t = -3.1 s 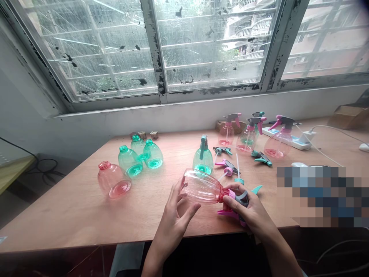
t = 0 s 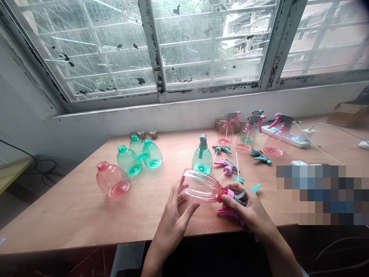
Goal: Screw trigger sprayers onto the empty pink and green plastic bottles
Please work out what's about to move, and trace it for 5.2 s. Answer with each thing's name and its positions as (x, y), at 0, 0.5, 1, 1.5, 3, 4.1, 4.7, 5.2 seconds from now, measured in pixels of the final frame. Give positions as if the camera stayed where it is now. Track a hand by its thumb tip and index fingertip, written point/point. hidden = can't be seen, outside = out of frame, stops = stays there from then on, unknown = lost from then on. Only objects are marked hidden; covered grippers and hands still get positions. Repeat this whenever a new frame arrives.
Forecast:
translucent pink plastic bottle: (202, 187) (203, 185) (201, 187) (202, 185) (203, 189) (202, 192) stops
left hand: (196, 200)/(184, 176) (195, 200)/(185, 175) (196, 201)/(183, 176) (194, 199)/(183, 175) (200, 206)/(182, 173) (202, 211)/(183, 176) (203, 213)/(180, 175) (202, 210)/(181, 175)

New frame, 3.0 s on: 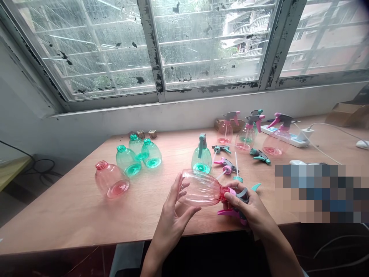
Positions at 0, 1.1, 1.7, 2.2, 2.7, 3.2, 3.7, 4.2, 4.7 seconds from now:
left hand: (199, 205)/(181, 173) (201, 210)/(182, 176) (202, 212)/(179, 175) (201, 210)/(180, 174) (201, 208)/(182, 174) (200, 209)/(182, 175) (194, 202)/(180, 175) stops

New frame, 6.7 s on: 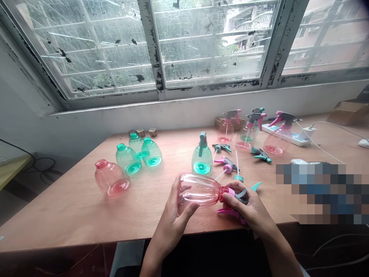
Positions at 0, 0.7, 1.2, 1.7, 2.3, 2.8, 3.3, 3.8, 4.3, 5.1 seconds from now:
right hand: (223, 194)/(223, 191) (223, 194)/(223, 191) (223, 194)/(223, 191) (224, 194)/(224, 191) (223, 194)/(223, 191) (223, 194)/(223, 190) (225, 189)/(225, 191) (227, 187)/(227, 187) (223, 194)/(223, 193) (224, 195)/(224, 192)

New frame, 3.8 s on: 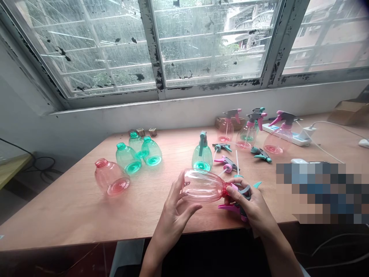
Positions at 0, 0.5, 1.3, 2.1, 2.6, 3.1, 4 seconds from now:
right hand: (228, 186)/(227, 186) (223, 193)/(223, 192) (224, 194)/(224, 191) stops

